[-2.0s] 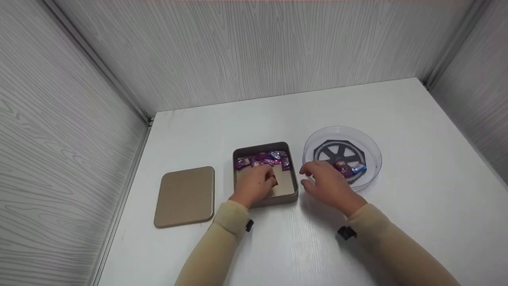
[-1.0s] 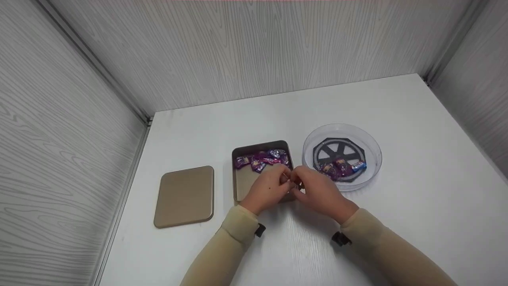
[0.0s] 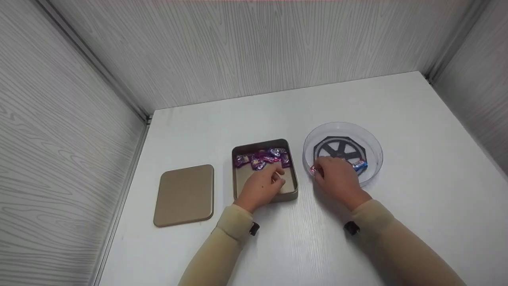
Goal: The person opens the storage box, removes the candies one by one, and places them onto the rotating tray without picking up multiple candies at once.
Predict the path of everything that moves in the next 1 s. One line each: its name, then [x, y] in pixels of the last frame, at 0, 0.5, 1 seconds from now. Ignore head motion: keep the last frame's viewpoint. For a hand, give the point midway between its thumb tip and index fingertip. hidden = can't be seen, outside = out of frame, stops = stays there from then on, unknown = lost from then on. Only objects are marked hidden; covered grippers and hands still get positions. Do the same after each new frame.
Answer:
left hand: [280, 173] [269, 171] [255, 162]

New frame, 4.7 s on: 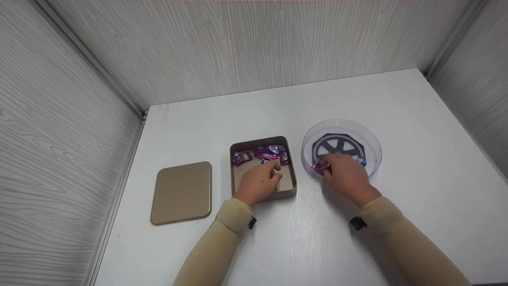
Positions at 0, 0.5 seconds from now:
left hand: [277, 168] [257, 159]

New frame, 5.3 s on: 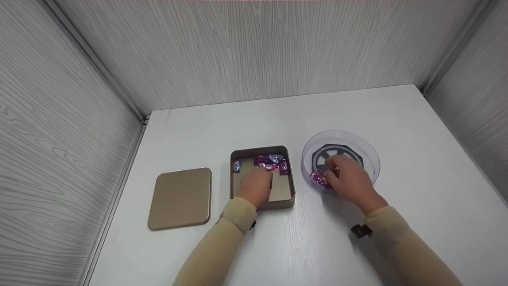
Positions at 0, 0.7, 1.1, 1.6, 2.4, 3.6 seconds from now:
purple wrapped candy: [331, 172] [337, 174] [341, 176] [341, 176] hidden hidden
small blue and purple candy: hidden hidden [276, 182] [293, 198] [314, 179] [347, 162]
left hand: [265, 178] [264, 174] [269, 176] [282, 190] [283, 178] [253, 167]
right hand: [323, 163] [320, 172] [301, 183] [286, 198] [312, 176] [344, 160]

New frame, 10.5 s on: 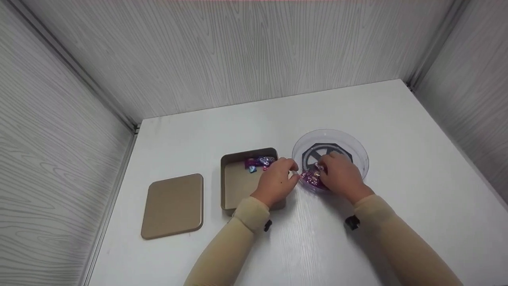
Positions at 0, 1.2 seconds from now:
left hand: [294, 169] [266, 167]
right hand: [318, 165] [280, 169]

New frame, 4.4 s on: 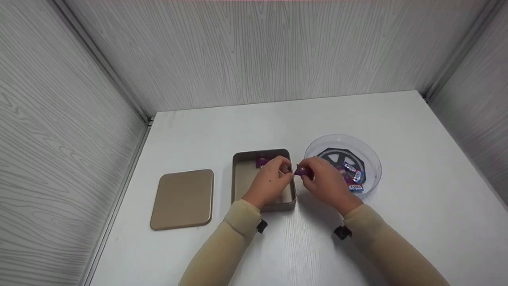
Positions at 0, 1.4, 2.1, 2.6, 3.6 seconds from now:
purple wrapped candy: [302, 171] [323, 170] hidden hidden hidden
dark purple wrapped candy: [262, 162] [268, 162] [267, 173] [273, 165] [290, 171]
left hand: [288, 166] [268, 167] [264, 172] [270, 162] [290, 166]
right hand: [298, 167] [315, 167] [311, 169] [299, 170] [290, 173]

